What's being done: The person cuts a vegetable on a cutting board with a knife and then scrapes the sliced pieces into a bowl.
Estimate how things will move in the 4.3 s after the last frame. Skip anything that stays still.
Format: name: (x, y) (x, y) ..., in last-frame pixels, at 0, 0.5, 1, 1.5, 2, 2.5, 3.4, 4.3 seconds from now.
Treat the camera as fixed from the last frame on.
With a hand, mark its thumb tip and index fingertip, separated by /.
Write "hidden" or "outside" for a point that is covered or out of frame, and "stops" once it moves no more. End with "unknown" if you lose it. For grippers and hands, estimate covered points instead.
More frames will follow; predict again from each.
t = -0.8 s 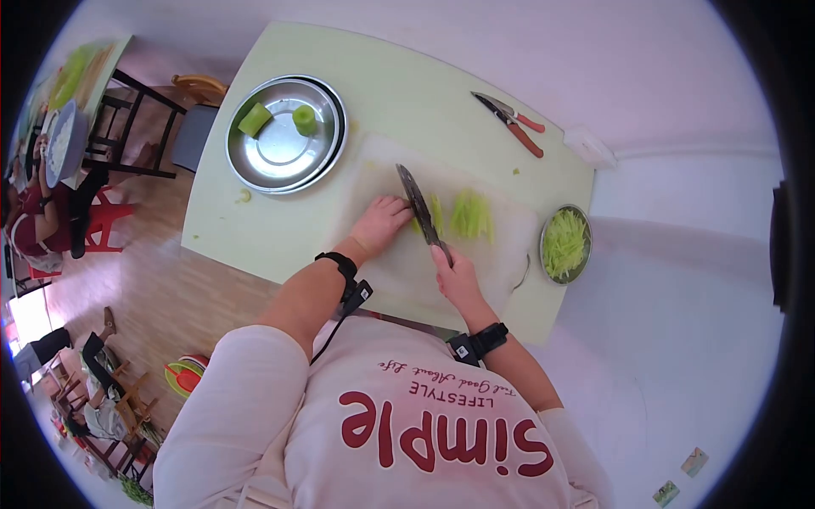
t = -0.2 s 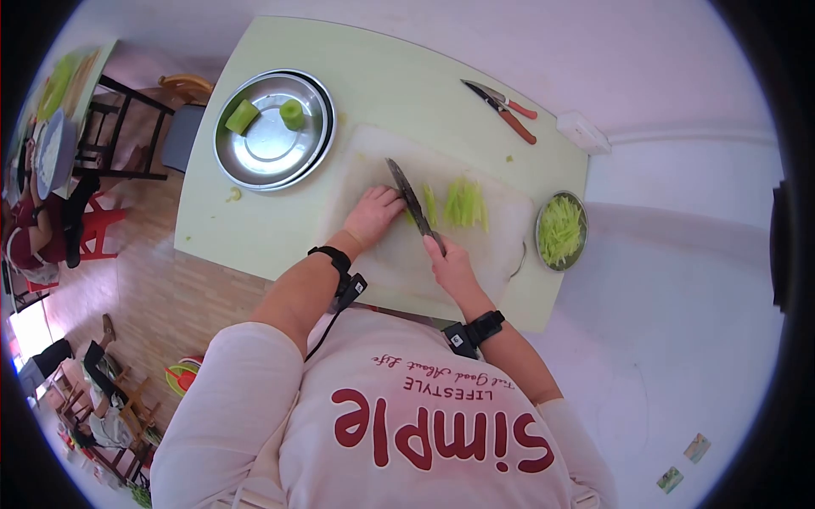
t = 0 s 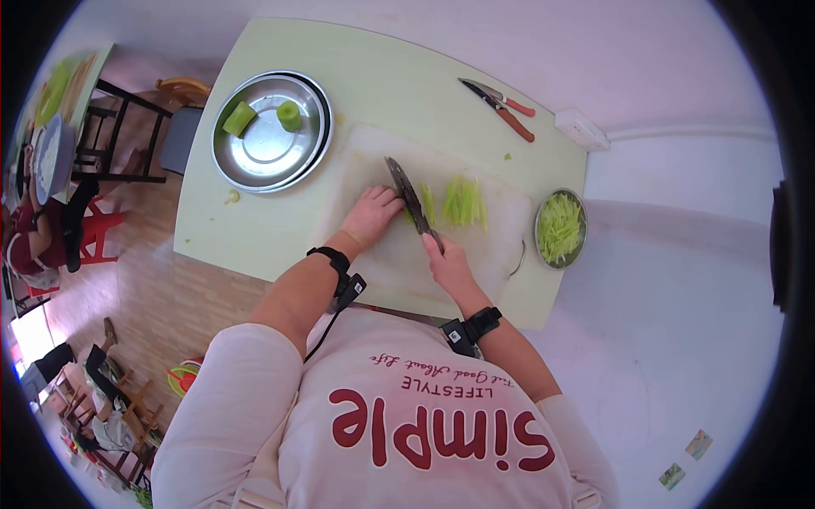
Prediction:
dark patterned cleaver: (410, 200) (410, 201) (408, 202) (423, 198) (419, 198) (413, 205) (453, 228) (476, 266)
left hand: (396, 213)/(400, 205) (395, 212)/(400, 205) (394, 212)/(399, 204) (395, 212)/(400, 203) (397, 210)/(401, 203) (400, 209)/(401, 202) (431, 217)/(434, 208) (433, 199)/(431, 186)
right hand: (424, 238)/(425, 242) (428, 239)/(426, 249) (425, 238)/(425, 243) (432, 233)/(422, 244) (428, 237)/(422, 244) (425, 242)/(428, 243) (462, 268)/(479, 249) (496, 298)/(499, 278)

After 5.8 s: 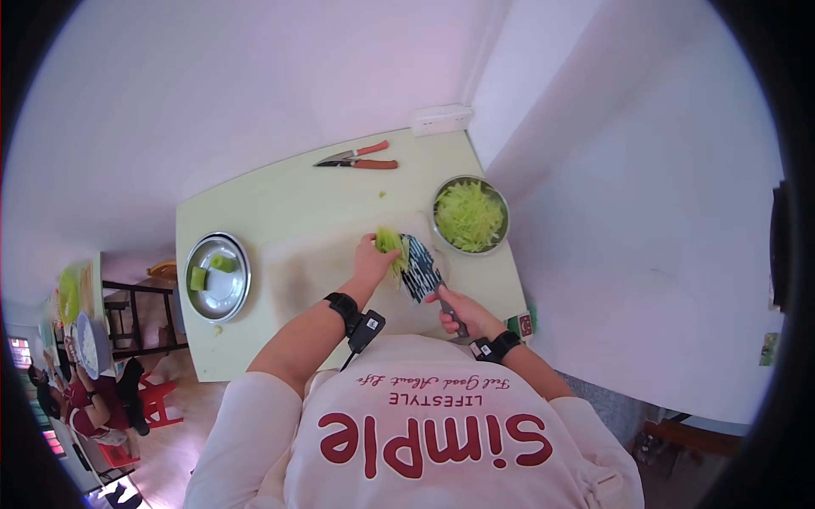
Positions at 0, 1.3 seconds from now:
dark patterned cleaver: (423, 274) (523, 208)
bunch of green vegetable strips: (391, 247) (466, 209)
left hand: (399, 252)/(374, 237) (486, 228)/(476, 199)
right hand: (442, 285)/(429, 303) (538, 230)/(532, 238)

